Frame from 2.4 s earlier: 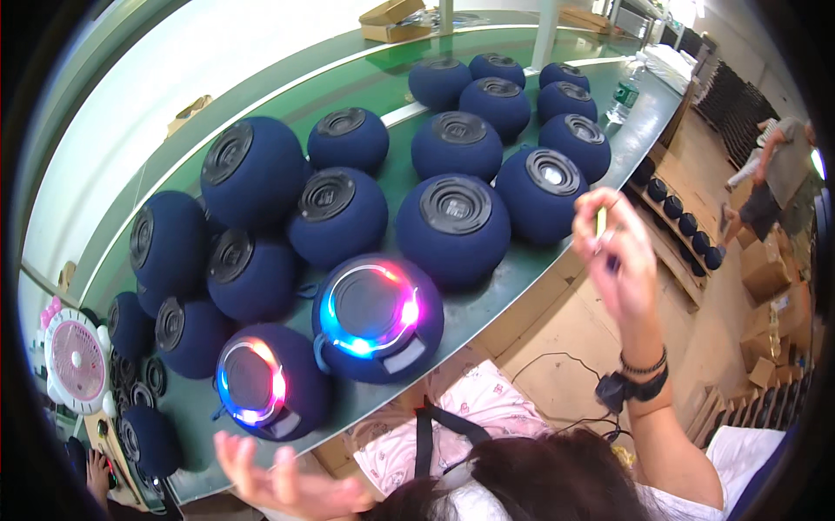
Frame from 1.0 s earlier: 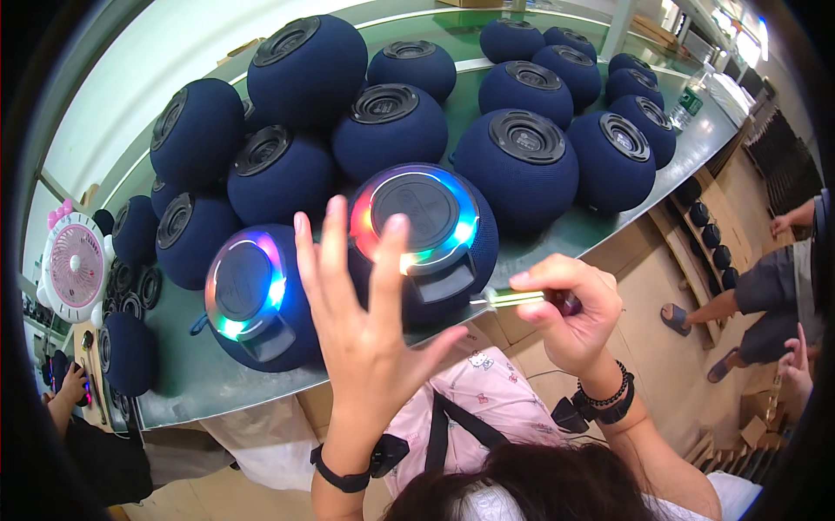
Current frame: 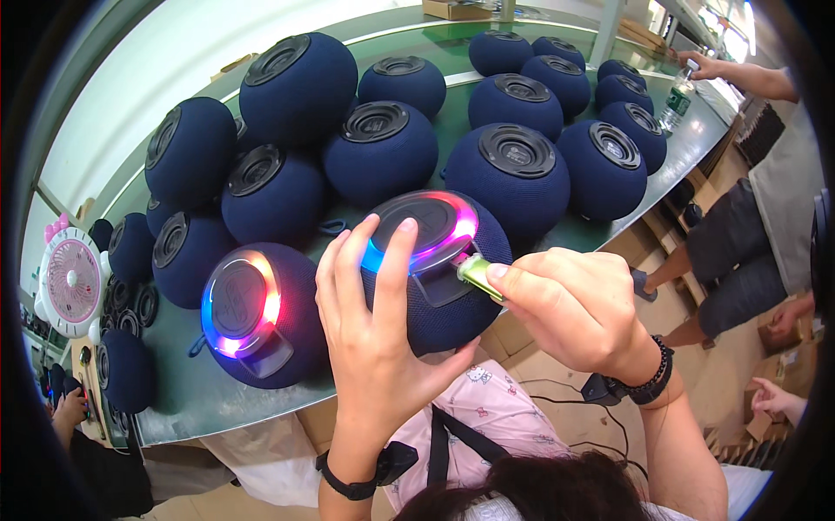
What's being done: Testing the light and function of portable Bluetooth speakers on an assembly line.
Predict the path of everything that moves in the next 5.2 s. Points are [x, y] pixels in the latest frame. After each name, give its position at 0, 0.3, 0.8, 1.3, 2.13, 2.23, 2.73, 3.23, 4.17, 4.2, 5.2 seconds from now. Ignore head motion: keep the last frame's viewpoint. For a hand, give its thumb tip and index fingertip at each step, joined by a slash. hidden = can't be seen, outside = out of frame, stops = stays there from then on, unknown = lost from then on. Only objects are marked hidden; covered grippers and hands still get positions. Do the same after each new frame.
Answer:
navy ball speaker with light ring: [437, 271] [437, 271] [427, 273] [423, 276] [405, 261] stops
navy ball speaker with light ring: [267, 315] [267, 315] [267, 315] [267, 315] [267, 315] [255, 330] [259, 357] [261, 351] [264, 344] [262, 345] [265, 354]
green USB flash drive: [480, 276] [470, 279] [468, 271] [474, 289] [455, 303] stops
purple USB flash drive: hidden hidden hidden hidden hidden hidden [320, 395] [273, 357] [283, 356] [283, 354] [280, 406]
left hand: [457, 328]/[418, 224] [454, 328]/[423, 229] [455, 327]/[422, 231] [454, 333]/[447, 247] [318, 378]/[191, 327] [322, 370]/[198, 293] [315, 403]/[228, 312] [321, 391]/[229, 306] [322, 383]/[242, 312] [321, 382]/[241, 312] [322, 415]/[240, 333]
right hand: [513, 307]/[495, 266] [503, 302]/[494, 279] [503, 301]/[493, 275] [514, 299]/[512, 276] [469, 390]/[423, 386] [424, 402]/[372, 399] [349, 394]/[312, 349] [329, 361]/[296, 349] [338, 381]/[324, 368] [342, 382]/[324, 368] [524, 247]/[461, 208]

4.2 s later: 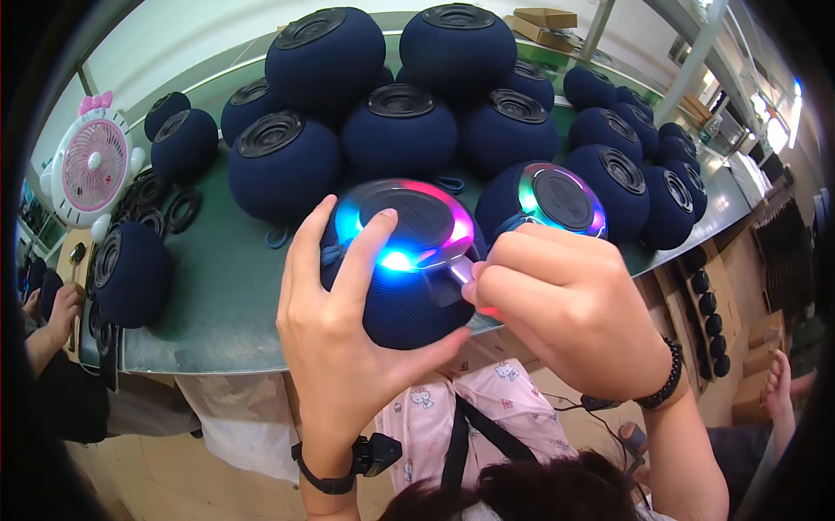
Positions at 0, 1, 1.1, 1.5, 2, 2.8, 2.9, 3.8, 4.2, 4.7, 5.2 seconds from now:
purple USB flash drive: [463, 271] [433, 333] stops
left hand: [435, 325]/[390, 221] [421, 364]/[361, 249] [426, 360]/[359, 250] [424, 347]/[352, 247] [417, 347]/[358, 250] [421, 358]/[364, 257] [420, 355]/[367, 257] [422, 364]/[358, 259] [420, 359]/[364, 259] stops
right hand: [502, 316]/[503, 294] [664, 230]/[603, 197] [666, 231]/[589, 189] [666, 249]/[576, 179] [633, 226]/[552, 190] [632, 251]/[551, 205] [631, 255]/[552, 205] [607, 254]/[552, 209] stops

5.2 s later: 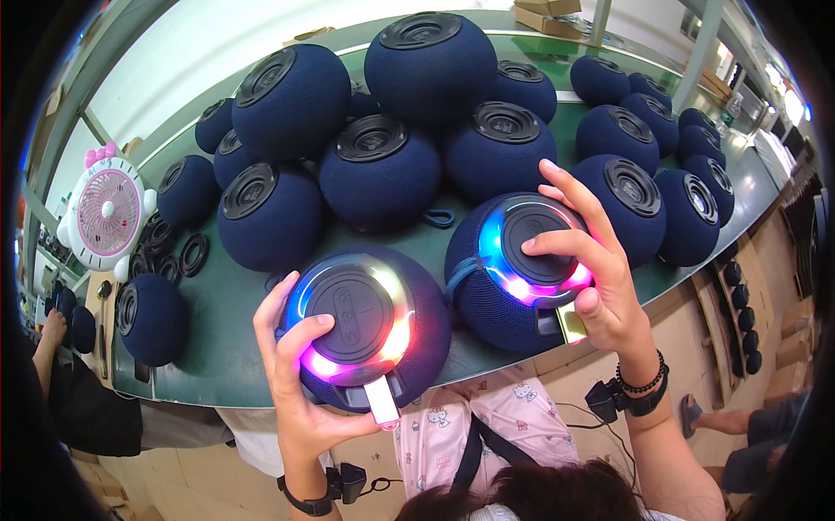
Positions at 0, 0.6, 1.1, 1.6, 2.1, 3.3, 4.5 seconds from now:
left hand: [402, 404]/[332, 320] [409, 404]/[347, 310] unknown
right hand: [585, 311]/[532, 247] [608, 300]/[551, 226] [613, 308]/[552, 236] [620, 310]/[554, 244] [606, 308]/[556, 246] [601, 312]/[555, 246] [601, 319]/[550, 262]

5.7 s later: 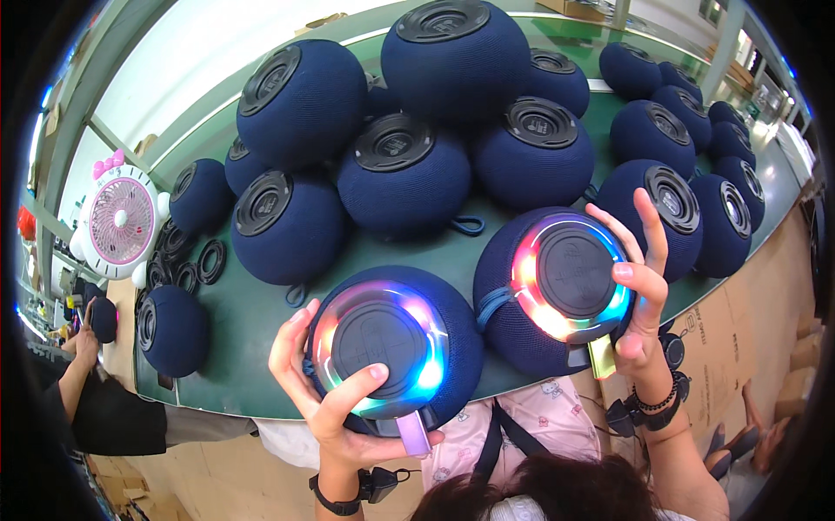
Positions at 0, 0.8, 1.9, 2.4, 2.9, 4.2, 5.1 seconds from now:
navy ball speaker with light ring: [553, 292] [553, 292] [551, 292] [549, 293] [557, 293] [557, 293] [551, 274]
navy ball speaker with light ring: [394, 350] [398, 352] [396, 350] [395, 353] [392, 357] [374, 327] [374, 327]
green USB flash drive: [601, 357] [601, 357] [601, 357] [601, 357] [601, 357] [601, 357] [671, 346]
purple USB flash drive: [414, 434] [414, 434] [414, 434] [414, 434] [414, 434] [661, 397] hidden
left hand: [449, 423]/[384, 369] [449, 421]/[371, 342] [443, 420]/[373, 348] [447, 433]/[331, 347] [454, 430]/[314, 340] [543, 410]/[517, 429] [541, 329]/[526, 231]
right hand: [637, 366]/[612, 269] [646, 347]/[590, 253] [648, 348]/[580, 255] [644, 359]/[577, 270] [575, 462]/[604, 395] [602, 392]/[630, 388] [665, 360]/[655, 353]

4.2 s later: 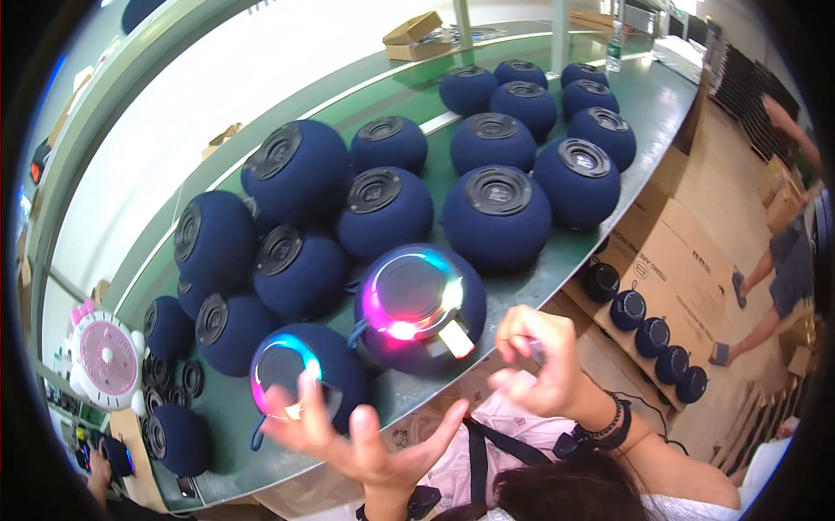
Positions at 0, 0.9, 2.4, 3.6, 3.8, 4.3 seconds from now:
navy ball speaker with light ring: [420, 309] [414, 300] [397, 307] [420, 305] stops
green USB flash drive: [455, 339] [562, 302] [632, 122] stops
left hand: [451, 401]/[354, 396] [441, 344]/[368, 280] [306, 430]/[204, 402] [376, 411]/[293, 371] [379, 415]/[296, 373] [375, 418]/[303, 382]
right hand: [486, 369]/[517, 356] [550, 320]/[549, 318] [641, 145]/[655, 127] [449, 324]/[426, 278] [452, 326]/[424, 280] [442, 339]/[423, 287]

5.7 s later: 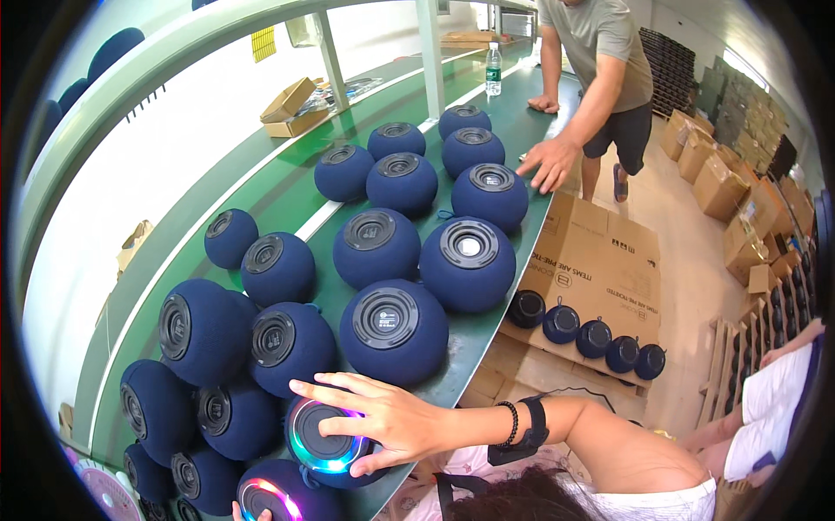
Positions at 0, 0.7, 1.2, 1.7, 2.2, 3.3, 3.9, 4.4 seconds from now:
navy ball speaker with light ring: [337, 436] [331, 441] [347, 434] [337, 441] [644, 374] [622, 290] [573, 295] [566, 304]
navy ball speaker with light ring: [287, 499] [287, 513] [292, 510] [276, 509] [514, 417] [563, 248] [544, 273] [536, 281]
left hand: [331, 520]/[265, 510] outside/[261, 515] outside/[244, 519] outside/[235, 506] [509, 436]/[429, 370] [566, 270]/[543, 230] [546, 290]/[533, 260] [535, 298]/[529, 271]
right hand: [353, 476]/[334, 429] [347, 478]/[328, 433] [380, 482]/[316, 408] [382, 476]/[304, 394] [648, 426]/[674, 331] [614, 309]/[643, 271] [566, 304]/[582, 277] [557, 314]/[575, 288]

